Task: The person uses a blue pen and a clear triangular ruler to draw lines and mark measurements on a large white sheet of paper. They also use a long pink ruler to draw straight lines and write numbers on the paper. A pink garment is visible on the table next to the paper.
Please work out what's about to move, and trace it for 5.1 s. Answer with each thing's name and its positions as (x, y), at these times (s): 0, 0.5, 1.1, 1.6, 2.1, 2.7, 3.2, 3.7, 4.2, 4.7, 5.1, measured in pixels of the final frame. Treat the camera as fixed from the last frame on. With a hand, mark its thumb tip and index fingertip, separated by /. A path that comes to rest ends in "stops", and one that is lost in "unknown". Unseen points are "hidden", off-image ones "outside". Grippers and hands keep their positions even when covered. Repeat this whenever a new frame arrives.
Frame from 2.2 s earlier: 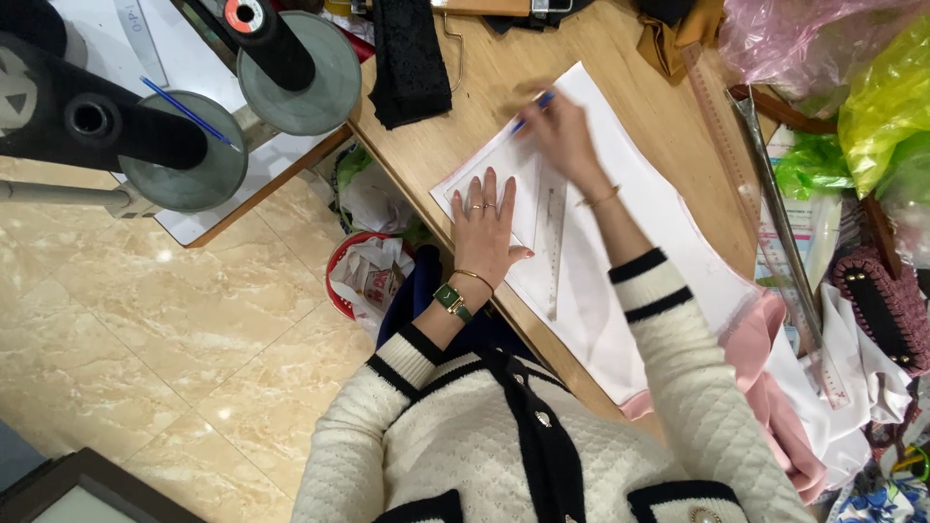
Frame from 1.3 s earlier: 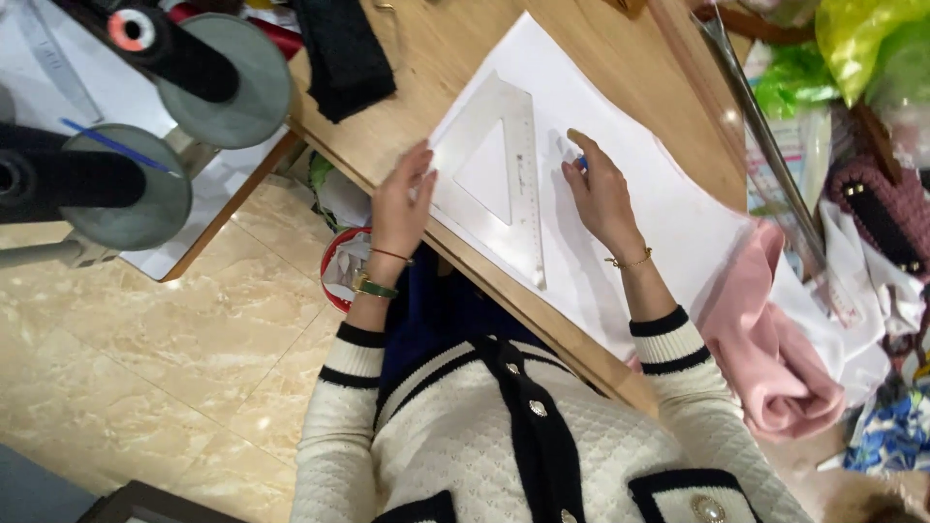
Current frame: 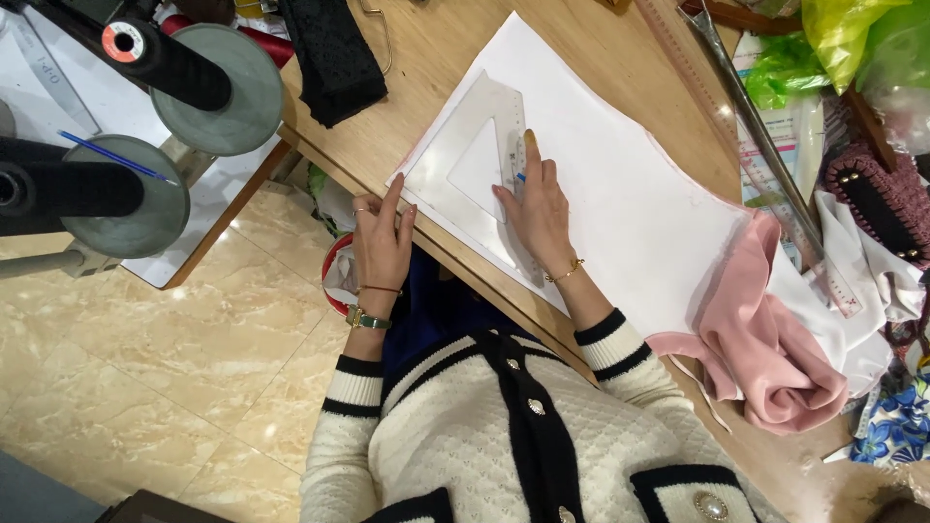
blue pen: (522, 177) (522, 182) (521, 182) (469, 143) (407, 156) (500, 19) (590, 166) (620, 234) (660, 252) hidden hidden
clear triangular ruler: (480, 169) (481, 166) (479, 169) (477, 176) (484, 177) (479, 171) (486, 179) (487, 178) (578, 189) (790, 171) (928, 201)
left hand: (410, 207)/(399, 177) (410, 208)/(401, 181) (411, 212)/(400, 182) (474, 225)/(465, 196) (479, 213)/(458, 182) (482, 208)/(454, 157) (469, 180)/(450, 142) (473, 153)/(435, 137) (555, 186)/(539, 159) (586, 205)/(583, 185) (552, 219)/(539, 193)
right hand: (497, 190)/(532, 137) (499, 188)/(533, 137) (498, 188)/(529, 138) (489, 117)/(463, 112) (400, 141)/(387, 134) outside (592, 166)/(578, 126) (575, 223)/(598, 192) (609, 243)/(651, 203) (800, 204)/(880, 162) outside

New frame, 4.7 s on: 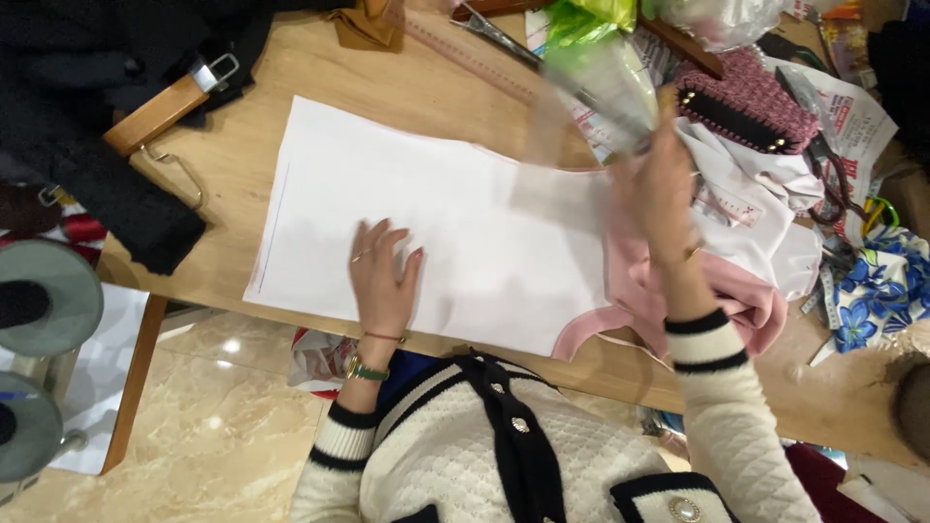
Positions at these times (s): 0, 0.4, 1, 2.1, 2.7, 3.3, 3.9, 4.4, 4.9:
blue pen: hidden hidden hidden (440, 239) (337, 148) (329, 149) (333, 147) (330, 147) (314, 150)
clear triangular ruler: (589, 138) (754, 97) (772, 117) (745, 109) stops
long pink ruler: (567, 116) (567, 116) (567, 116) (416, 265) (268, 301) (272, 293) (273, 287) (275, 288) (280, 291)
left hand: (418, 249)/(407, 233) (405, 270)/(384, 251) (412, 276)/(389, 254) (360, 329)/(330, 300) (268, 331)/(250, 311) (269, 326)/(253, 306) (271, 323)/(259, 304) (306, 262)/(286, 248) (328, 238)/(297, 221)
right hand: (621, 160)/(660, 98) (796, 107)/(866, 50) (726, 102)/(759, 64) (417, 275)/(395, 252) (303, 184)/(279, 142) (294, 171)/(280, 126) (296, 168)/(289, 125) (295, 170)/(284, 125) (297, 145)/(275, 121)

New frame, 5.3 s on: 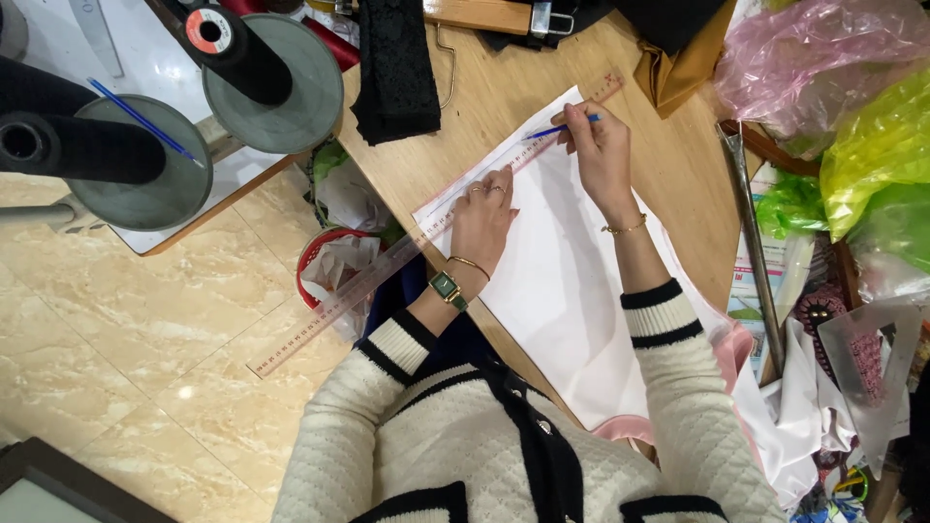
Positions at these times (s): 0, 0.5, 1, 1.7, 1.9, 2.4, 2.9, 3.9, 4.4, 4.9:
blue pen: (561, 128) (555, 121) (619, 70) (437, 208) (434, 212) (438, 212) (438, 211) (594, 297) (621, 344) (613, 343)
long pink ruler: (436, 227) (437, 225) (435, 222) (434, 227) (433, 226) (436, 225) (433, 224) (434, 225) (443, 220) (422, 252)
left hand: (513, 208)/(503, 171) (514, 203)/(509, 162) (519, 208)/(507, 165) (518, 251)/(492, 220) (518, 252)/(492, 221) (518, 254)/(494, 220) (520, 258)/(494, 220) (495, 235)/(484, 199) (477, 207)/(462, 192) (431, 258)/(426, 233)
right hand: (569, 104)/(555, 119) (557, 93)/(550, 118) (624, 48)/(611, 66) (432, 192)/(421, 171) (429, 195)/(419, 175) (433, 196)/(420, 179) (434, 197)/(424, 179) (618, 291)/(610, 272) (650, 353)/(621, 329) (635, 342)/(607, 317)

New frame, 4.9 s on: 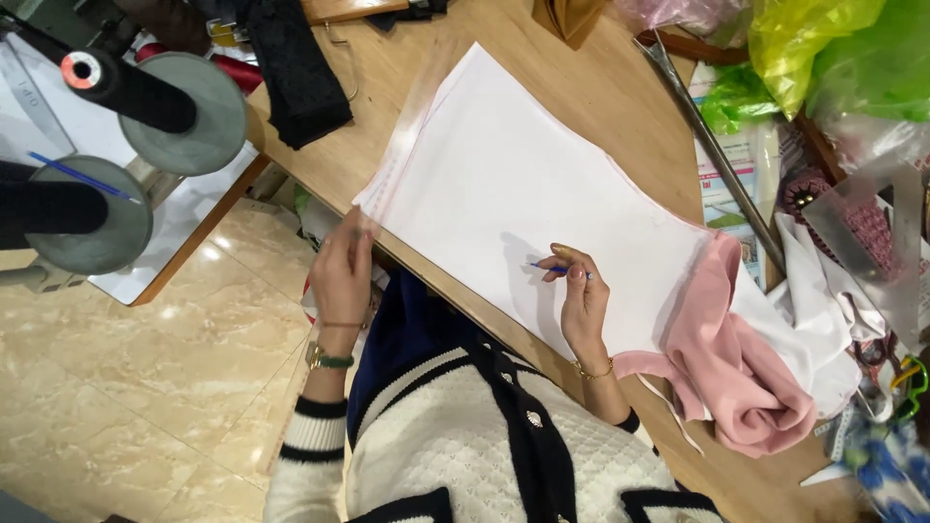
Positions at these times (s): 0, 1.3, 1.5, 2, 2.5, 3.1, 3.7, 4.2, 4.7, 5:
blue pen: (562, 270) (539, 261) (540, 259) (540, 259) (545, 259) (650, 244) (684, 284) (678, 261) (682, 251) (712, 277)
long pink ruler: (360, 232) (334, 268) (334, 268) (334, 255) (336, 249) (338, 250) (317, 242) (374, 316) (383, 345) (395, 286)
left hand: (371, 236)/(359, 213) (353, 239)/(341, 253) (353, 239)/(341, 251) (352, 230)/(336, 224) (354, 228)/(340, 223) (353, 230)/(344, 225) (320, 230)/(311, 226) (375, 336)/(360, 328) (396, 344)/(381, 341) (406, 301)/(391, 296)
right hand: (581, 262)/(553, 248) (538, 253)/(526, 247) (534, 253)/(525, 246) (536, 251)/(525, 245) (540, 251)/(529, 244) (680, 239)/(652, 218) (701, 274)/(684, 244) (695, 257)/(673, 226) (700, 245)/(679, 213) (729, 275)/(712, 238)

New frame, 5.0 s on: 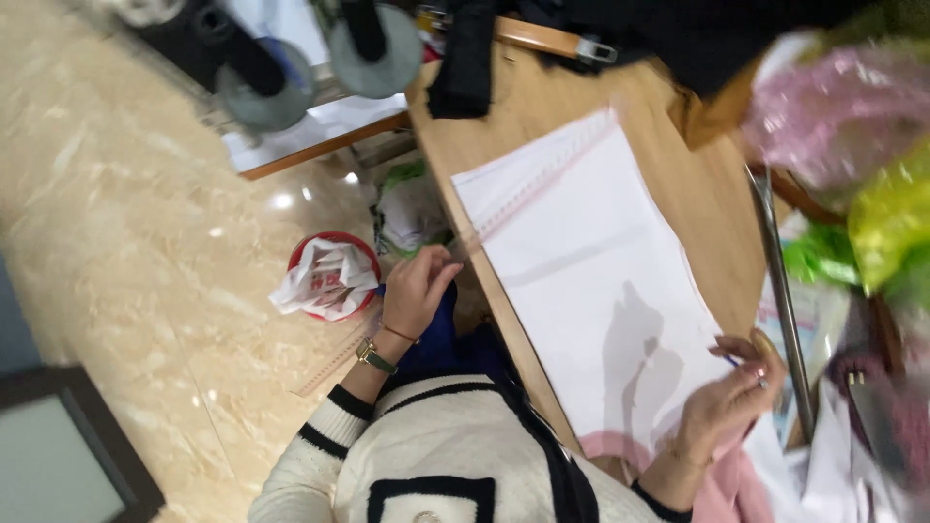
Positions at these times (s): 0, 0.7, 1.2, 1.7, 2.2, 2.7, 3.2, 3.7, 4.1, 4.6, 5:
blue pen: (743, 368) (605, 319) outside outside (463, 459) (432, 391) (466, 376) (480, 362) stops
long pink ruler: (453, 253) (690, 55) (687, 433) outside (532, 386) (514, 336) stops
left hand: (456, 269)/(446, 259) (664, 102)/(645, 104) (655, 330)/(677, 315) (563, 288)/(586, 272) (590, 263)/(593, 255) (605, 270)/(642, 252) stops
right hand: (760, 367)/(755, 334) (576, 294)/(621, 290) outside outside (474, 438)/(500, 442) (448, 377)/(462, 374) (477, 363)/(501, 372) (496, 346)/(519, 367) stops

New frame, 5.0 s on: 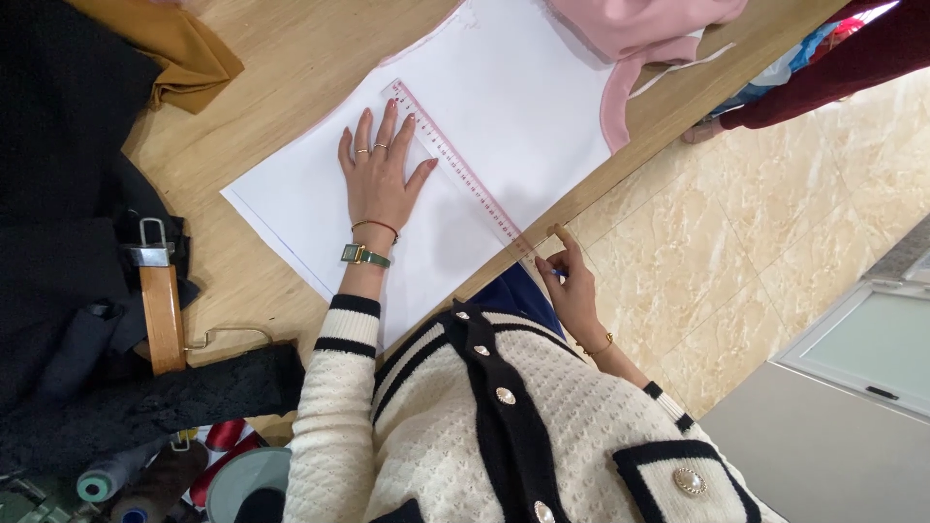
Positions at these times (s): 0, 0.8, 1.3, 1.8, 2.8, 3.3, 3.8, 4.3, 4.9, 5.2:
blue pen: (561, 275) (559, 273) (559, 274) (561, 272) (561, 272) (564, 273) (567, 274) (579, 259) (442, 87) (418, 78)
right hand: (539, 262)/(558, 228) (539, 262)/(558, 229) (539, 262)/(559, 229) (543, 259)/(560, 228) (544, 259)/(562, 228) (547, 261)/(565, 230) (550, 261)/(567, 230) (570, 245)/(569, 221) (436, 80)/(431, 84) (410, 62)/(410, 81)

